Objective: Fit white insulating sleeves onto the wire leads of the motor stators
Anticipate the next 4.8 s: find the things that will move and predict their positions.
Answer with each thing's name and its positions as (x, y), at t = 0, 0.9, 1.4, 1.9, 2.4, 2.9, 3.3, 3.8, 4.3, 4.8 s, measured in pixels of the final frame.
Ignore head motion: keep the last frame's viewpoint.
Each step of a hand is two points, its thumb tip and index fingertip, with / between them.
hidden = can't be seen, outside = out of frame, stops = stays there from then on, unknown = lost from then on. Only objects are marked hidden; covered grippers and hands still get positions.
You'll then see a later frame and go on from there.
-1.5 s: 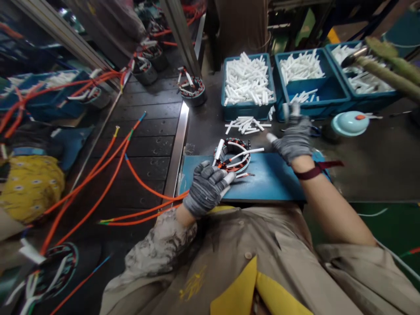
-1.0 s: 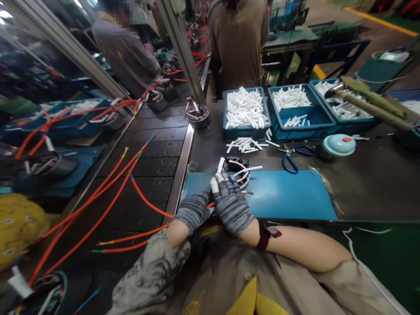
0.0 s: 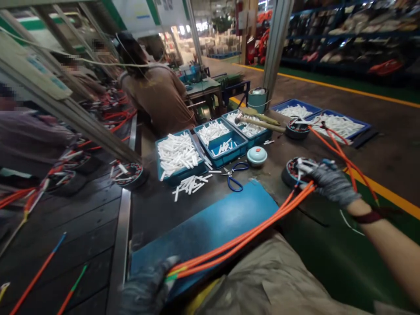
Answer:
motor stator with orange leads: (246, 193) (314, 143) stops
left hand: (168, 274)/(181, 258) (202, 232)/(202, 217) (198, 231)/(200, 221) (153, 229)/(158, 221) (157, 227)/(160, 222) stops

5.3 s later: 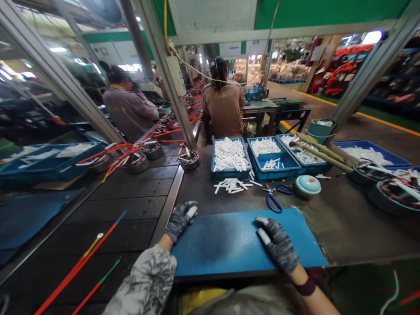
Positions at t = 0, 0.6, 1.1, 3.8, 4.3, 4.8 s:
motor stator with orange leads: (153, 150) (153, 150) (153, 150) (153, 150) (138, 163) (188, 212)
left hand: (198, 206)/(197, 204) (199, 206)/(199, 204) (198, 206)/(199, 204) (147, 172)/(131, 162) (162, 180)/(151, 173) (178, 229)/(177, 218)
right hand: (259, 228)/(256, 218) (260, 229)/(257, 220) (263, 238)/(262, 224) (265, 243)/(261, 231) (263, 243)/(259, 231) (263, 242)/(257, 230)

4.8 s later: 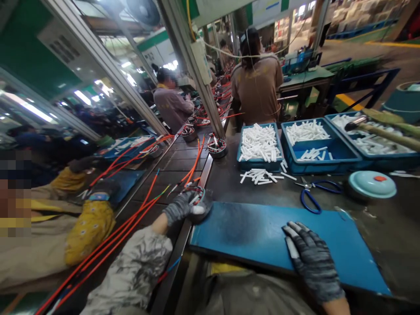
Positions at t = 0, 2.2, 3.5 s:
motor stator with orange leads: (196, 202) (251, 232) (251, 236)
right hand: (289, 240)/(284, 227) (266, 229)/(257, 215) (274, 217)/(277, 206)

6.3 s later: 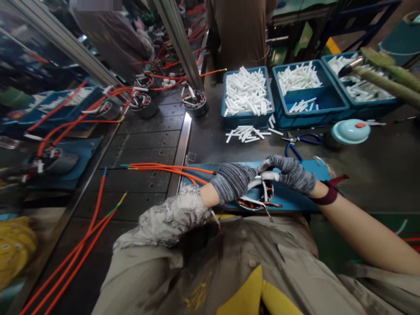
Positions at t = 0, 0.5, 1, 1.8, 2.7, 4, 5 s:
motor stator with orange leads: (255, 192) (253, 192) (239, 172) (239, 165) (241, 163) (244, 164) (239, 165)
white insulating sleeve: hidden hidden hidden (277, 169) (253, 164) (260, 162) (264, 163)
white insulating sleeve: hidden hidden hidden hidden hidden (269, 191) (263, 201)
left hand: (258, 180)/(246, 177) (250, 172)/(240, 170) (224, 169)/(218, 160) (234, 174)/(241, 168) (237, 171)/(247, 166) (243, 198)/(244, 193) (240, 189)/(244, 166)
right hand: (262, 177)/(257, 172) (252, 169)/(249, 168) (259, 143)/(256, 139) (281, 169)/(278, 168) (254, 162)/(247, 166) (270, 195)/(262, 189) (291, 181)/(287, 181)

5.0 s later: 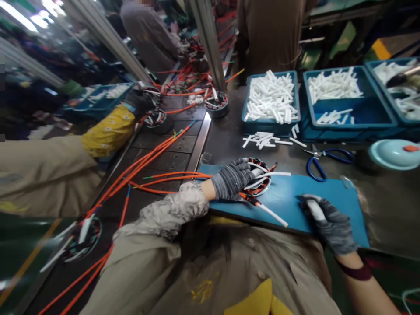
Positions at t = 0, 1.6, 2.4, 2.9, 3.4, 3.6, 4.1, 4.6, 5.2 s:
motor stator with orange leads: (255, 177) (130, 221) stops
motor stator with orange leads: (157, 121) (140, 126) (195, 162) (261, 198) (257, 202) (255, 201) (256, 201) (257, 198) (252, 182)
left hand: (250, 197)/(257, 174) (167, 128)/(162, 123) (201, 150)/(206, 152) (256, 200)/(260, 179) (246, 181)/(249, 173) (242, 179)/(240, 172) (240, 178)/(241, 179) (256, 184)/(247, 179) (247, 183)/(251, 171)
right hand: (310, 199)/(304, 197) (303, 204)/(299, 197) (299, 202)/(295, 195) (302, 199)/(296, 192) (269, 184)/(255, 175) (252, 182)/(252, 186) (241, 183)/(252, 188) (260, 180)/(257, 179) (298, 151)/(297, 148)

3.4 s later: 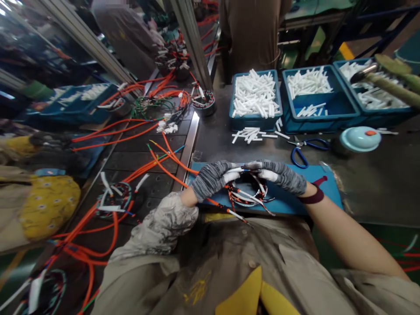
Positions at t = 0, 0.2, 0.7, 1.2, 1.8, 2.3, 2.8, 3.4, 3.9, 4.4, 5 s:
motor stator with orange leads: (248, 190) (246, 189) (247, 188) (248, 187) (242, 172) stops
white insulating sleeve: hidden hidden hidden (282, 134) (282, 131) (278, 172) (255, 169) (266, 168) stops
white insulating sleeve: hidden hidden hidden (269, 135) (269, 135) (269, 135) (269, 135) (272, 135) (287, 152) (275, 187) (258, 194)
left hand: (237, 173)/(239, 166) (233, 172)/(231, 166) (232, 170)/(232, 172) (247, 176)/(238, 172) (238, 175)/(241, 164) (234, 175)/(238, 170) (235, 176)/(243, 173) (238, 197)/(242, 190) (237, 196)/(244, 187) (237, 197)/(247, 188) (239, 202)/(242, 174)
right hand: (258, 173)/(245, 166) (242, 172)/(243, 177) (233, 174)/(243, 179) (250, 171)/(247, 171) (282, 142)/(281, 140) (283, 173)/(281, 171) (254, 174)/(246, 168) (273, 143)/(269, 137) (285, 154)/(287, 147) (272, 193)/(266, 189) (286, 174)/(268, 183)

